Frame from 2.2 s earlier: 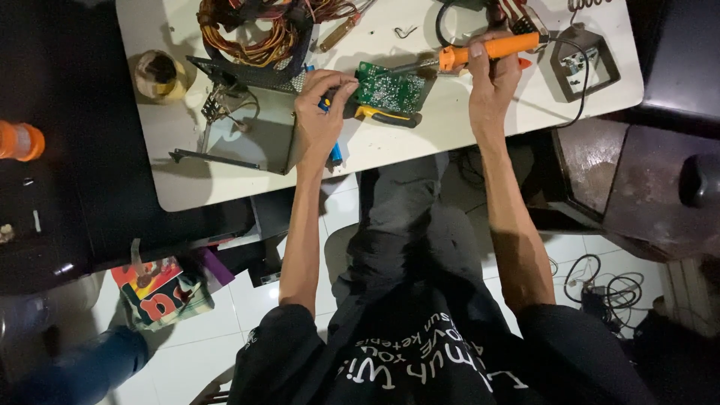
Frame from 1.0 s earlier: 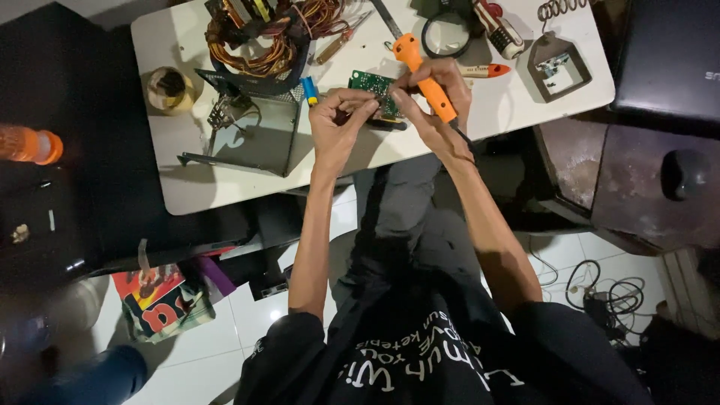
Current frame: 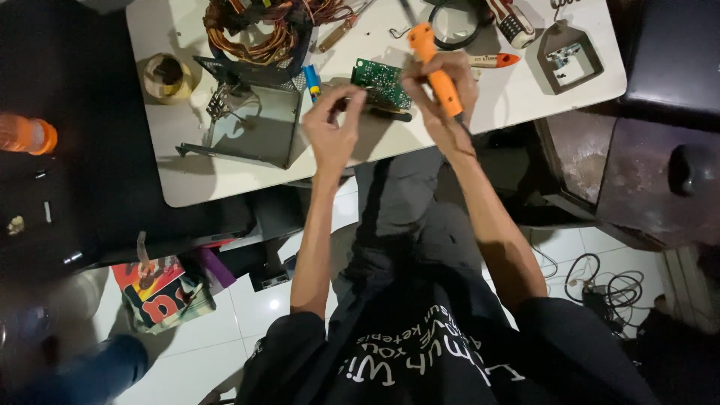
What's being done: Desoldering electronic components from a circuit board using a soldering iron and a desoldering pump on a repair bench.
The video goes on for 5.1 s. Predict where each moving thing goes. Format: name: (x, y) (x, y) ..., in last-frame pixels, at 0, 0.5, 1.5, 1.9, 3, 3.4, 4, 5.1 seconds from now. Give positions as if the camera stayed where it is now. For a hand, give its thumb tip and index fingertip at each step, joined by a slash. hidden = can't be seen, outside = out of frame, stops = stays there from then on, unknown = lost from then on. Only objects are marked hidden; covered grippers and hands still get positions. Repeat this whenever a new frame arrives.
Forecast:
orange soldering iron: (428, 52) (461, 39) (454, 50) stops
left hand: (361, 95)/(360, 89) (349, 81)/(354, 75) (354, 75)/(357, 69) stops
right hand: (408, 78)/(425, 73) (482, 40)/(460, 34) (468, 40)/(459, 54) stops

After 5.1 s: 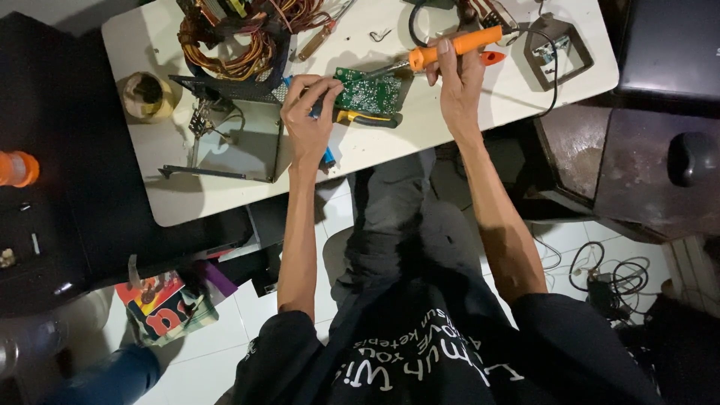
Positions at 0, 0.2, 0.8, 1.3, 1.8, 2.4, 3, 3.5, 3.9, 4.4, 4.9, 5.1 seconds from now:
blue desoldering pump: (312, 120) (312, 120) (312, 120) (312, 120) (312, 120) (312, 120) (312, 120) (312, 120) (311, 121) (305, 124) (291, 112) (294, 107)
left hand: (336, 85)/(338, 80) (337, 85)/(339, 80) (338, 86)/(339, 81) (337, 87)/(340, 81) (338, 86)/(337, 80) (338, 87)/(338, 80) (307, 102)/(307, 95) (303, 117)/(294, 108) (323, 121)/(292, 107) (310, 125)/(299, 116) (275, 119)/(299, 102) (282, 115)/(299, 90)

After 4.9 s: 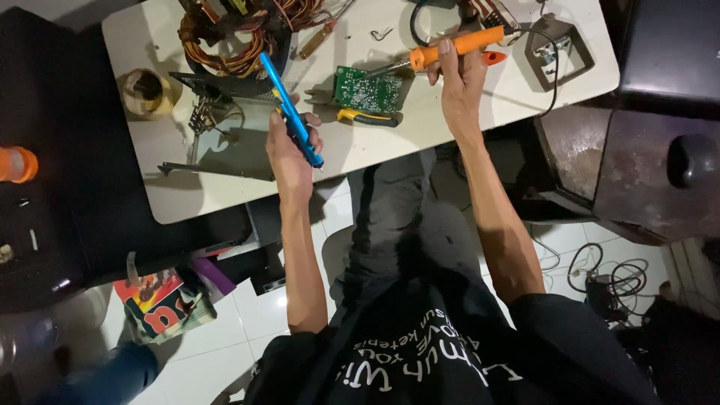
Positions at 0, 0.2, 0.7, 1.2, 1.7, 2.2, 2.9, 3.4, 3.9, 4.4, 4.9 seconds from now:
blue desoldering pump: (291, 110) (294, 105) (282, 99) (280, 90) (283, 92) (286, 92) (289, 95) (279, 98) (261, 117) (255, 119) (261, 86)
left hand: (275, 117)/(299, 100) (282, 113)/(299, 88) (274, 108)/(275, 80) (282, 100)/(251, 81) (288, 101)/(261, 79) (292, 103)/(258, 81) (293, 104)/(251, 91) (271, 110)/(257, 89) (186, 131)/(264, 138) (218, 111)/(247, 106) (245, 85)/(236, 63)
right hand: (444, 44)/(443, 59) (446, 43)/(438, 55) (444, 44)/(439, 61) (444, 44)/(438, 58) (445, 45)/(438, 57) (445, 44)/(435, 53) (445, 43)/(439, 56) (456, 42)/(444, 56) (459, 41)/(448, 54) (452, 45)/(439, 53) (448, 44)/(437, 48)

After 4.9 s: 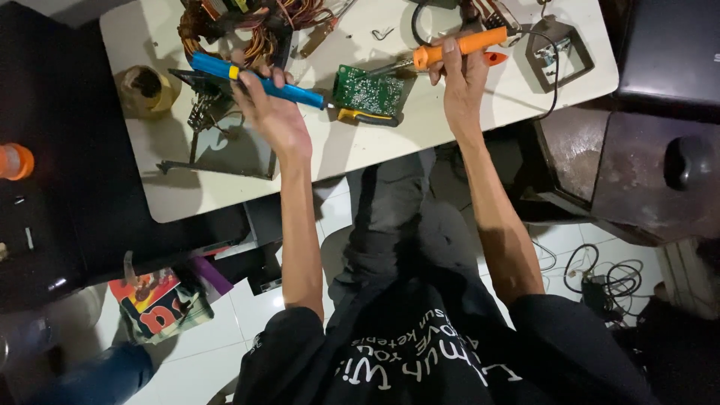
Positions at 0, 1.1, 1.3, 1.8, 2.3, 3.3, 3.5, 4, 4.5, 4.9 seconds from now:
left hand: (245, 82)/(236, 60) (259, 94)/(230, 98) (266, 97)/(231, 98) (266, 96)/(233, 96) (267, 92)/(237, 94) (268, 92)/(238, 94) (268, 92)/(239, 93) (269, 91)/(239, 94) (270, 93)/(239, 92) (269, 91)/(238, 88)

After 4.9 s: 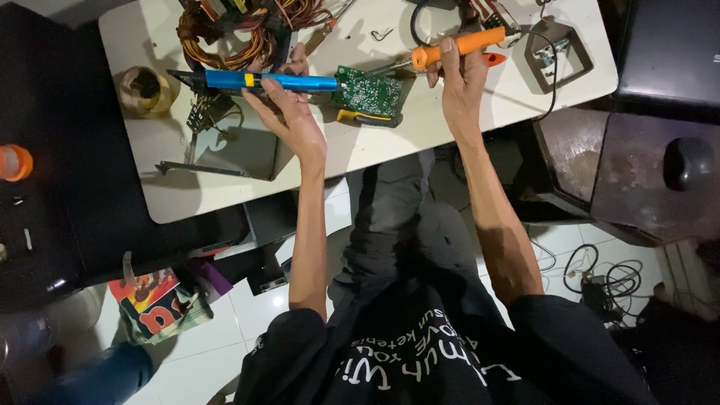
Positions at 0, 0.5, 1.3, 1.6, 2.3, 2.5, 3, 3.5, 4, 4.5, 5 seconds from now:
blue desoldering pump: (274, 82) (275, 81) (274, 80) (272, 80) (282, 91) (285, 91) (287, 93) (286, 92) (258, 98) (256, 114) (256, 101)
left hand: (269, 92)/(238, 89) (271, 92)/(241, 95) (268, 91)/(241, 92) (270, 93)/(238, 93) (283, 95)/(261, 74) (286, 97)/(255, 80) (287, 97)/(266, 78) (285, 99)/(267, 78) (235, 102)/(251, 79) (199, 120)/(264, 133) (219, 93)/(261, 105)
right hand: (448, 43)/(440, 59) (447, 41)/(437, 60) (445, 41)/(439, 61) (446, 43)/(439, 60) (446, 43)/(440, 60) (445, 44)/(439, 58) (446, 43)/(438, 62) (447, 46)/(437, 60) (457, 41)/(441, 50) (456, 42)/(449, 55) (462, 42)/(447, 52)

